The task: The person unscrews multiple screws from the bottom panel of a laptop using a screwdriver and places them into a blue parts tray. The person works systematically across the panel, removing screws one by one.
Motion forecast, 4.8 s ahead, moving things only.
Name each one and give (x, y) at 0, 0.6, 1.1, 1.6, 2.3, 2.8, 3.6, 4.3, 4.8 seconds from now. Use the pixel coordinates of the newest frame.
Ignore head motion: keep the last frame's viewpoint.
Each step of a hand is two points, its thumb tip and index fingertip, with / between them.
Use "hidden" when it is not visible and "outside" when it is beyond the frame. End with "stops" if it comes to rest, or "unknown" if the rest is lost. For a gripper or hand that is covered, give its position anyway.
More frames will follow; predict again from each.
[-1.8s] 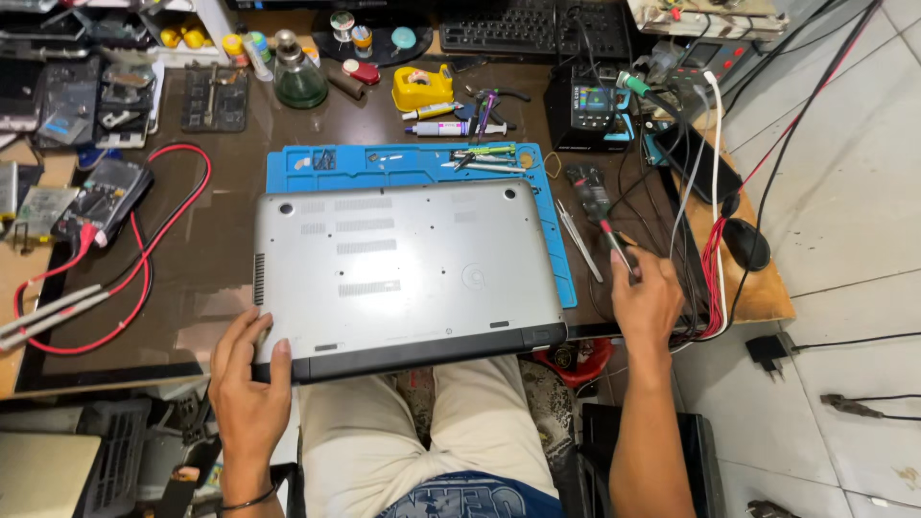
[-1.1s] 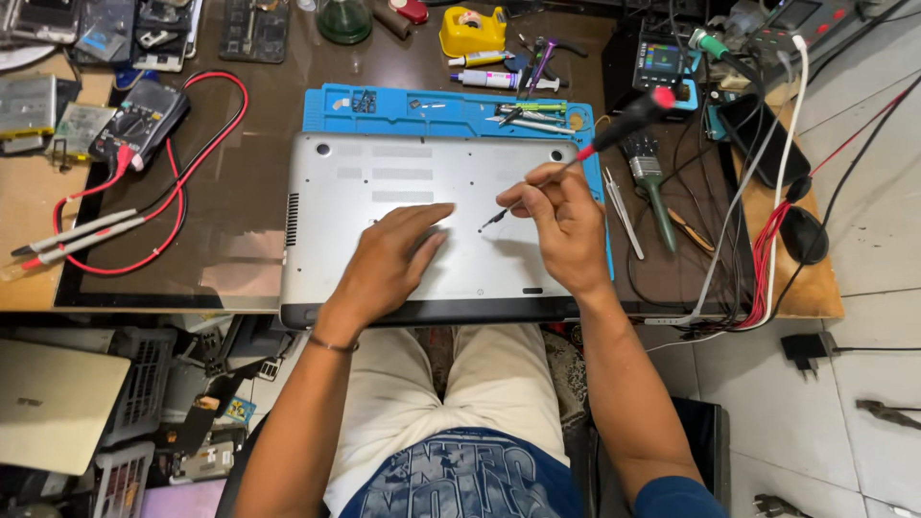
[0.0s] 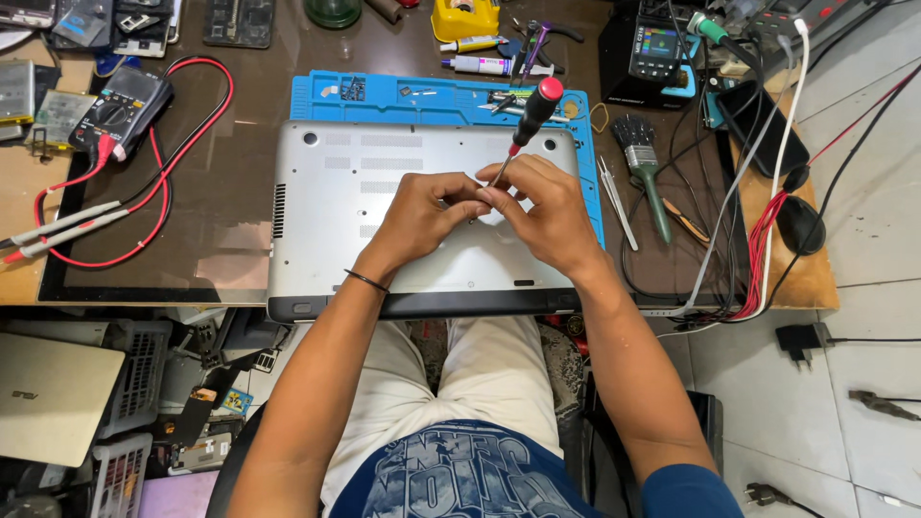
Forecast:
red and black screwdriver: (517, 145) (512, 144) (513, 145) (505, 151) (508, 143) (522, 140) (495, 141) (535, 150) (578, 141)
left hand: (484, 207)/(487, 201) (484, 208)/(490, 201) (486, 209)/(489, 202) (488, 210)/(478, 210) (501, 206)/(484, 205) (505, 203)/(485, 199) (501, 206)/(473, 196) (465, 247)/(463, 199) (473, 228)/(470, 219)
right hand: (482, 187)/(479, 179) (489, 177)/(478, 176) (487, 170)/(499, 121) (529, 124)/(501, 94) (520, 112)/(523, 78) (513, 111)/(513, 74) (479, 142)/(511, 113) (502, 150)/(519, 109) (540, 135)/(561, 98)

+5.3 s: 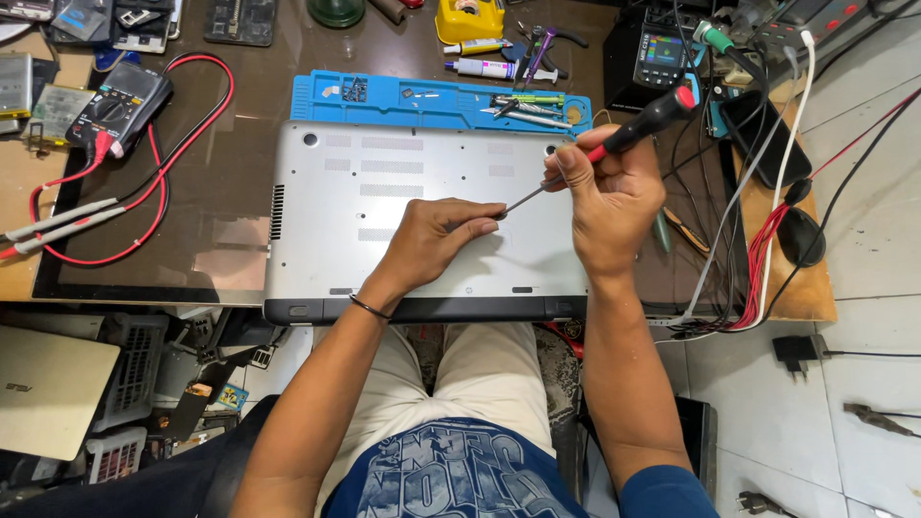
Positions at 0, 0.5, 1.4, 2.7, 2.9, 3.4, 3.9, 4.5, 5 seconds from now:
red and black screwdriver: (597, 152) (691, 225) (673, 277) (695, 266) (683, 271) (690, 264) (686, 255) (678, 259) (681, 262)
left hand: (492, 225)/(502, 208) (530, 262)/(544, 248) (614, 303)/(627, 298) (605, 299)/(616, 294) (605, 299)/(615, 294) (606, 297)/(615, 294) (614, 296)/(618, 291) (629, 302)/(620, 291) (632, 301)/(637, 293)
right hand: (564, 146)/(582, 141) (660, 214)/(677, 202) (637, 268)/(658, 254) (746, 244)/(750, 236) (736, 244)/(747, 236) (746, 249)/(739, 230) (773, 237)/(731, 213) (712, 254)/(721, 211) (727, 258)/(740, 223)

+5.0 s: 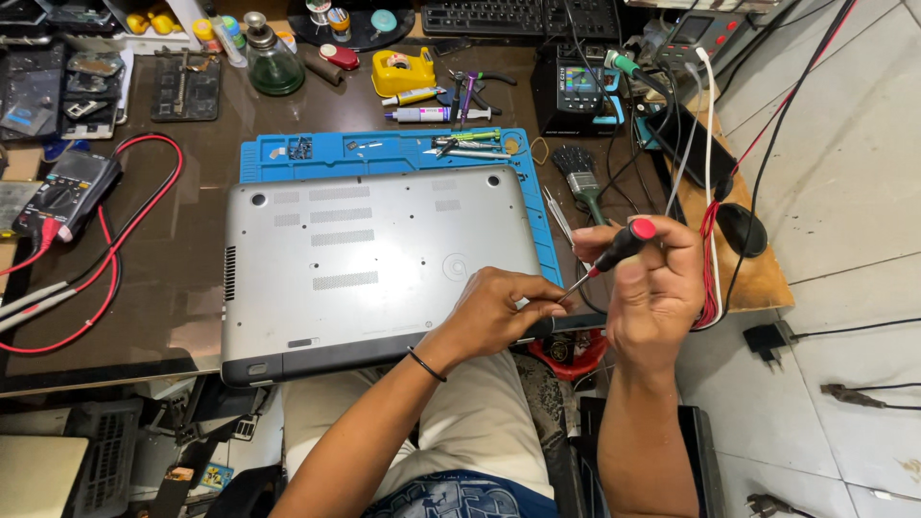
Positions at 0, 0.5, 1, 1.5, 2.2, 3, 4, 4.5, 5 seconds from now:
red and black screwdriver: (596, 269) (595, 267) (592, 262) (602, 272) (620, 287) (624, 297) (686, 281) (643, 270) (638, 275)
left hand: (570, 314)/(573, 305) (565, 310)/(578, 304) (574, 310)/(575, 301) (574, 317)/(582, 304) (537, 346)/(542, 311) (535, 337)/(534, 323) (553, 300)/(558, 275) (561, 294)/(581, 279) (572, 307)/(589, 296)
right hand: (632, 259)/(642, 226) (623, 257)/(625, 212) (598, 259)/(611, 219) (573, 273)/(595, 245) (603, 294)/(609, 265) (600, 294)/(610, 269) (653, 282)/(672, 267) (616, 272)/(629, 262) (614, 276)/(627, 265)

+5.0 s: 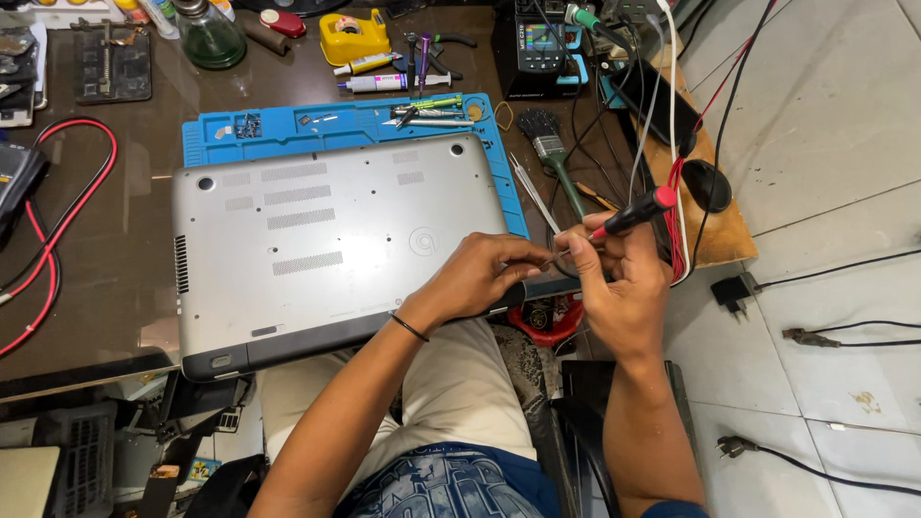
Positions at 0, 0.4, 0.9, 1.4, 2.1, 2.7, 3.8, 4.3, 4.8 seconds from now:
red and black screwdriver: (600, 233) (593, 245) (592, 226) (570, 221) (565, 213) (579, 232) (616, 196) (541, 175) (402, 101)
left hand: (539, 272)/(555, 259) (540, 272)/(552, 271) (536, 272)/(545, 264) (550, 267)/(551, 256) (554, 265)/(540, 254) (558, 277)/(535, 263) (483, 248)/(486, 235) (437, 240)/(448, 214) (343, 179)/(360, 147)
right hand: (577, 236)/(589, 224) (596, 212)/(626, 194) (644, 211)/(638, 170) (665, 203)/(610, 151) (535, 239)/(551, 207) (554, 242)/(562, 222) (578, 215)/(601, 184) (502, 189)/(528, 172) (392, 116)/(409, 101)

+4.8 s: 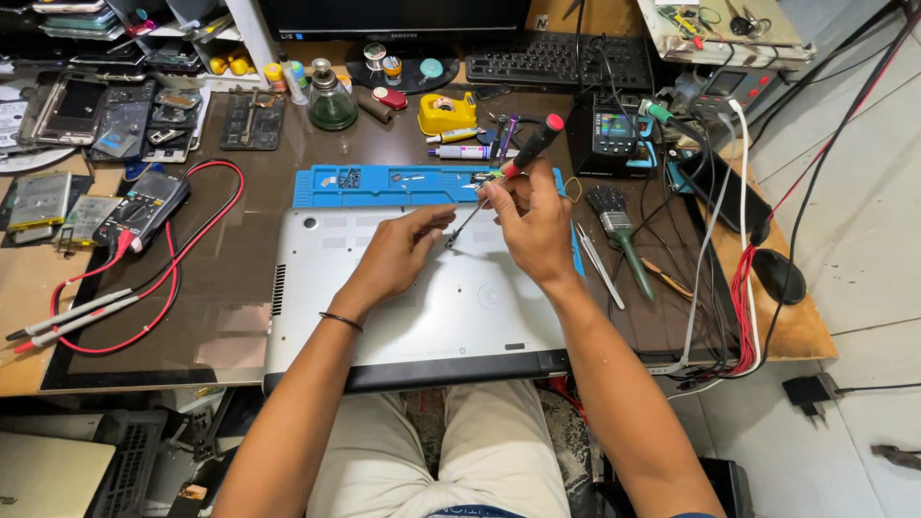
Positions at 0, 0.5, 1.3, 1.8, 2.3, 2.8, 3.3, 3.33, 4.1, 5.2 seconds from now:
red and black screwdriver: (502, 174) (502, 154) (512, 166) (465, 175) (461, 165) (461, 168) (465, 172) (464, 172) (460, 160) (466, 171)
left hand: (436, 233)/(454, 208) (443, 220)/(461, 197) (440, 227)/(458, 211) (455, 226)/(465, 218) (456, 227)/(462, 219) (463, 223)/(465, 213) (465, 229)/(462, 220) (465, 228)/(461, 220) (455, 217)/(462, 179) (426, 256)/(428, 225)
right hand: (492, 185)/(507, 174) (489, 162)/(508, 150) (495, 182)/(508, 169) (455, 190)/(443, 165) (470, 129)/(458, 119) (481, 130)/(451, 121) (450, 157)/(470, 125) (451, 152)/(470, 123) (472, 131)/(465, 130) (442, 154)/(476, 118)

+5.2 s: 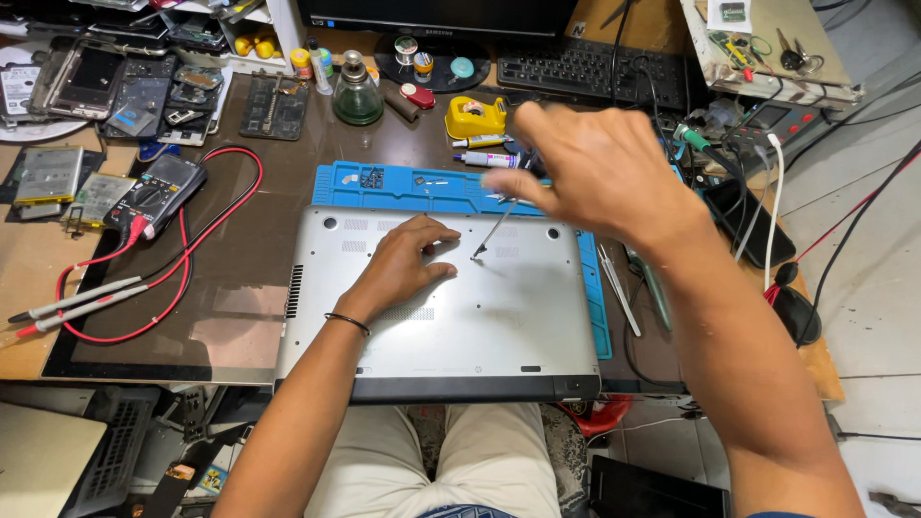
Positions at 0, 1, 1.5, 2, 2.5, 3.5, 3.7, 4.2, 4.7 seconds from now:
red and black screwdriver: (515, 199) (517, 197) (507, 188) (532, 170) (575, 176) (649, 187) (646, 191) (648, 203) (636, 199)
left hand: (451, 271)/(456, 238) (515, 253)/(481, 236) (507, 249)/(483, 236) (478, 267)/(474, 260) (508, 253)/(511, 240) (599, 251)/(605, 242) (593, 248)/(604, 240) (612, 236)/(619, 230) (613, 239)/(612, 227)
right hand: (493, 179)/(531, 145) (492, 171)/(499, 149) (497, 171)/(524, 147) (548, 146)/(558, 99) (589, 151)/(608, 113) (667, 165)/(688, 135) (663, 172)/(687, 127) (649, 174)/(658, 149) (659, 169)/(673, 120)

